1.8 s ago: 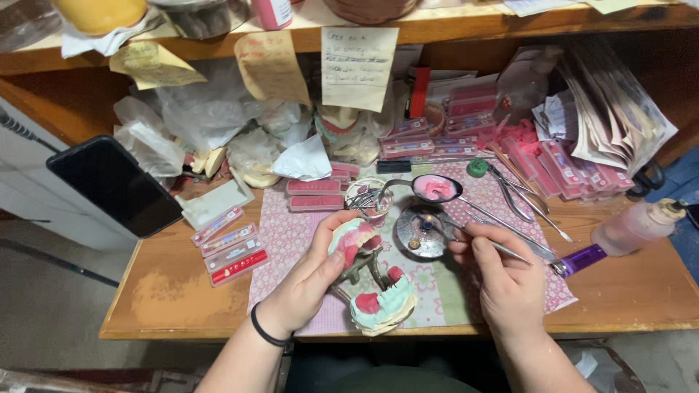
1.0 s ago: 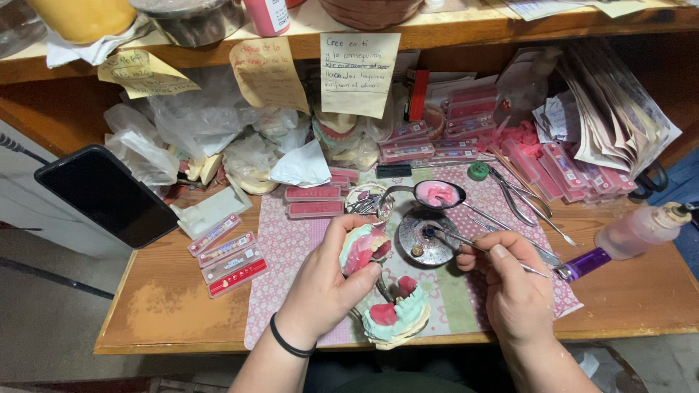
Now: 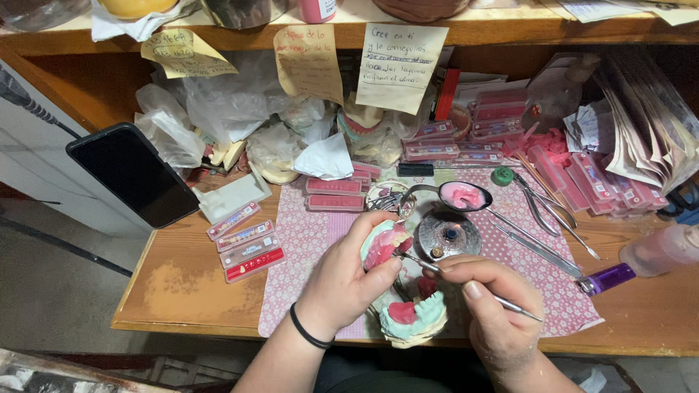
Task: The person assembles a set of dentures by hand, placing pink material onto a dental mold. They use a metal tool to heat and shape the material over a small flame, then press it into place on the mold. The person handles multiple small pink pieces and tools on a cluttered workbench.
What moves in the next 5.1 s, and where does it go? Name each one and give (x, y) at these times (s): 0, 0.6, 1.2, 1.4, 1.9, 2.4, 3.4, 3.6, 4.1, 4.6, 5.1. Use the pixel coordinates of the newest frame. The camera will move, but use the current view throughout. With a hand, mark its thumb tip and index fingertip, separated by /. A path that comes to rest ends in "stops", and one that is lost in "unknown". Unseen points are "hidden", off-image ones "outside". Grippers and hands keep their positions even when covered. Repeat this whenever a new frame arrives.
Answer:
dental molds on hinged articulator: (398, 279) (398, 281) (396, 281) (397, 282) (401, 276) (405, 299) (398, 273) (398, 272) (397, 273) (400, 271) (408, 269)
metal wax carving tool: (470, 285) (470, 283) (464, 286) (461, 291) (436, 289) (397, 251) (542, 182) (556, 175) (542, 201) (523, 232) (542, 238)
round metal alcohol burner: (448, 239) (448, 239) (448, 239) (448, 239) (448, 239) (448, 239) (448, 239) (448, 239) (448, 239) (459, 224) (457, 224)
left hand: (399, 263)/(394, 219) (397, 263)/(393, 218) (395, 264)/(393, 220) (395, 266)/(393, 219) (401, 269)/(399, 223) (403, 275)/(398, 223) (381, 261)/(400, 215) (385, 259)/(398, 214) (389, 259)/(394, 214) stops
right hand: (471, 286)/(448, 277) (466, 280)/(443, 278) (457, 282)/(435, 281) (454, 287)/(428, 285) (450, 317)/(422, 300) (387, 263)/(389, 262) (499, 180)/(527, 180) (506, 192)/(542, 182) (509, 212)/(530, 206) (480, 251)/(513, 228) (506, 286)/(532, 216)

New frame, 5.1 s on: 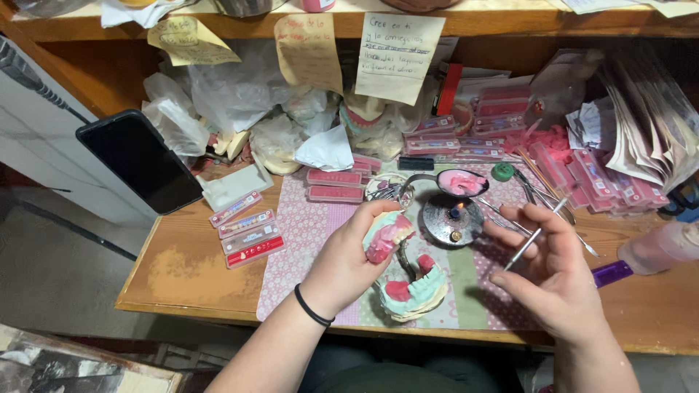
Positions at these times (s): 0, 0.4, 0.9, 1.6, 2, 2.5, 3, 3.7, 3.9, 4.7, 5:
dental molds on hinged articulator: (402, 262) (407, 265) (419, 274) (414, 277) stops
metal wax carving tool: (535, 235) (559, 246) (524, 242) (520, 238) (522, 239) (521, 239) (519, 239) (458, 257) (459, 258) (517, 251) (558, 204)
left hand: (385, 254)/(395, 207) (394, 253)/(399, 209) (412, 254)/(421, 215) (410, 256)/(414, 216) stops
right hand: (498, 282)/(526, 213) (548, 242)/(535, 226) (522, 233)/(506, 229) (520, 234)/(503, 231) (523, 235)/(505, 231) (522, 235)/(506, 231) (523, 237)/(506, 233) (476, 273)/(453, 261) (475, 274)/(454, 264) (507, 243)/(490, 243) (559, 201)/(553, 197)

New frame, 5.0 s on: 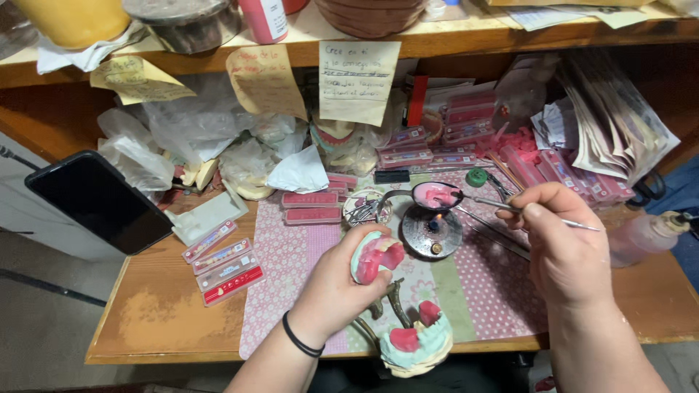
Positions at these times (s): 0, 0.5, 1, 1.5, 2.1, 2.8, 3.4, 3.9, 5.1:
dental molds on hinged articulator: (395, 299) (375, 287) (371, 284) (369, 276) (369, 276) (369, 276) (369, 276) (369, 276) hidden
metal wax carving tool: (526, 212) (550, 218) (494, 256) (477, 258) (477, 258) (477, 258) hidden hidden hidden
small artificial tooth: hidden hidden hidden hidden hidden hidden (151, 390) outside hidden
left hand: (386, 279)/(388, 234) (377, 267)/(369, 224) (372, 269)/(366, 217) (227, 284)/(228, 269) (205, 306)/(208, 303) (183, 295)/(192, 287) outside/(138, 385) outside outside
right hand: (528, 206)/(522, 202) (545, 211)/(527, 206) (498, 261)/(493, 254) (482, 352)/(470, 336) (220, 372)/(222, 295) (210, 372)/(219, 290) (158, 389)/(156, 391) outside outside

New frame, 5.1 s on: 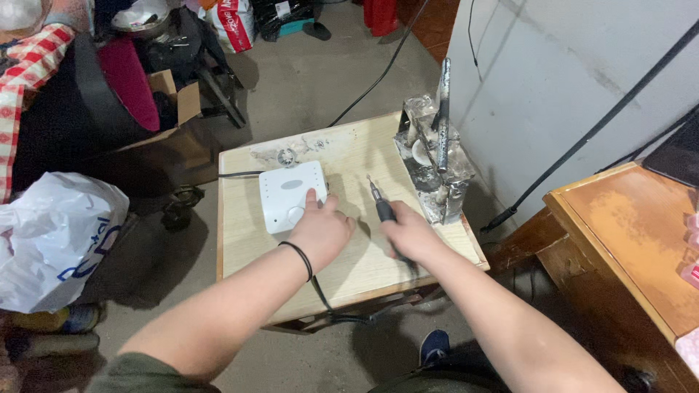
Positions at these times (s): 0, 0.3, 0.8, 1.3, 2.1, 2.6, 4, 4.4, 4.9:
small artificial tooth: hidden hidden (421, 250) (431, 257) (413, 262) (410, 261) (414, 264) hidden hidden
black rotary handpiece: (387, 216) (409, 240) (444, 266) (441, 266) (430, 267) (429, 267) (444, 266) (434, 256) (392, 236)
left hand: (338, 230)/(347, 225) (339, 226)/(349, 216) (421, 254)/(419, 253) (430, 259)/(428, 256) (413, 263)/(412, 261) (407, 263)/(404, 259) (413, 265)/(411, 267) (401, 259)/(403, 256) (332, 224)/(344, 219)
right hand: (382, 228)/(380, 215) (404, 230)/(399, 240) (423, 269)/(449, 275) (421, 267)/(435, 277) (408, 271)/(433, 277) (405, 266)/(428, 275) (418, 267)/(418, 272) (417, 265)/(419, 252) (377, 232)/(379, 216)

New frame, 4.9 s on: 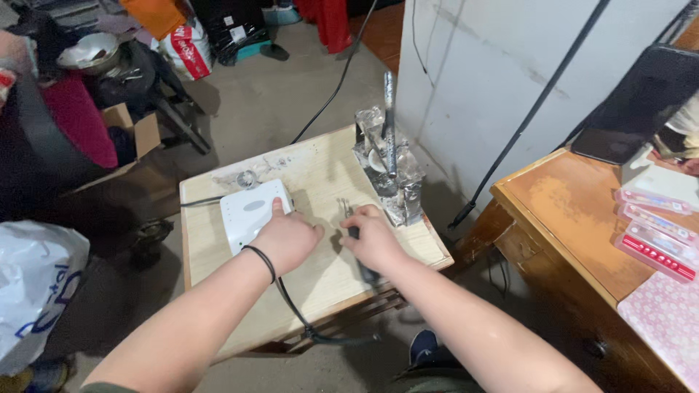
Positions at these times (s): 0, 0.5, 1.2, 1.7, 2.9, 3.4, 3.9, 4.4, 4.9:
black rotary handpiece: (358, 242) (362, 221) hidden hidden hidden hidden hidden hidden hidden
left hand: (300, 239)/(311, 233) (404, 256)/(401, 252) outside outside outside outside outside outside outside
right hand: (344, 240)/(344, 225) (405, 269)/(411, 247) outside outside outside outside outside outside outside

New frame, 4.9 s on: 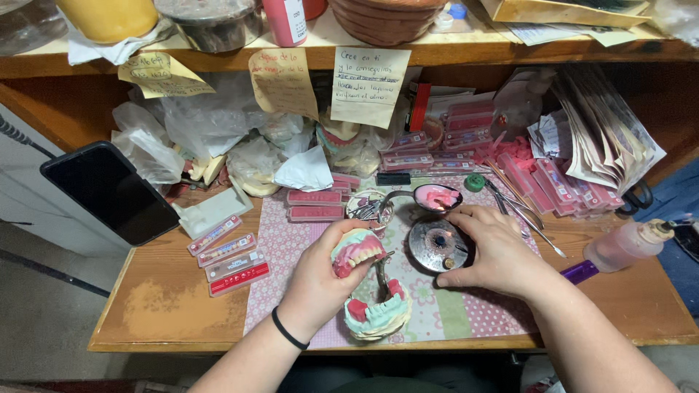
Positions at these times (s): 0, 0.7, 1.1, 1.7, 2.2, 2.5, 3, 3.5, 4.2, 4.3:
clear denture tooth case with red insert: (237, 272) (237, 272) (237, 272) (240, 275) (292, 273) (411, 318) (424, 308) (507, 273) (589, 294) (590, 293)
left hand: (369, 266)/(367, 227) (374, 270)/(368, 227) (352, 281)/(347, 235) (238, 298)/(231, 287) (289, 299)/(288, 288) (400, 336)/(388, 318) (400, 317)/(402, 292) (380, 285)/(366, 248) (327, 243)/(326, 221) (334, 249)/(337, 227)
right hand: (439, 287)/(445, 221) (467, 284)/(499, 237) (467, 283)/(498, 238) (470, 276)/(499, 237) (454, 299)/(446, 275) (429, 322)/(421, 305) (434, 323)/(422, 290) (526, 295)/(534, 287) (597, 297)/(587, 290) (570, 296)/(563, 288)

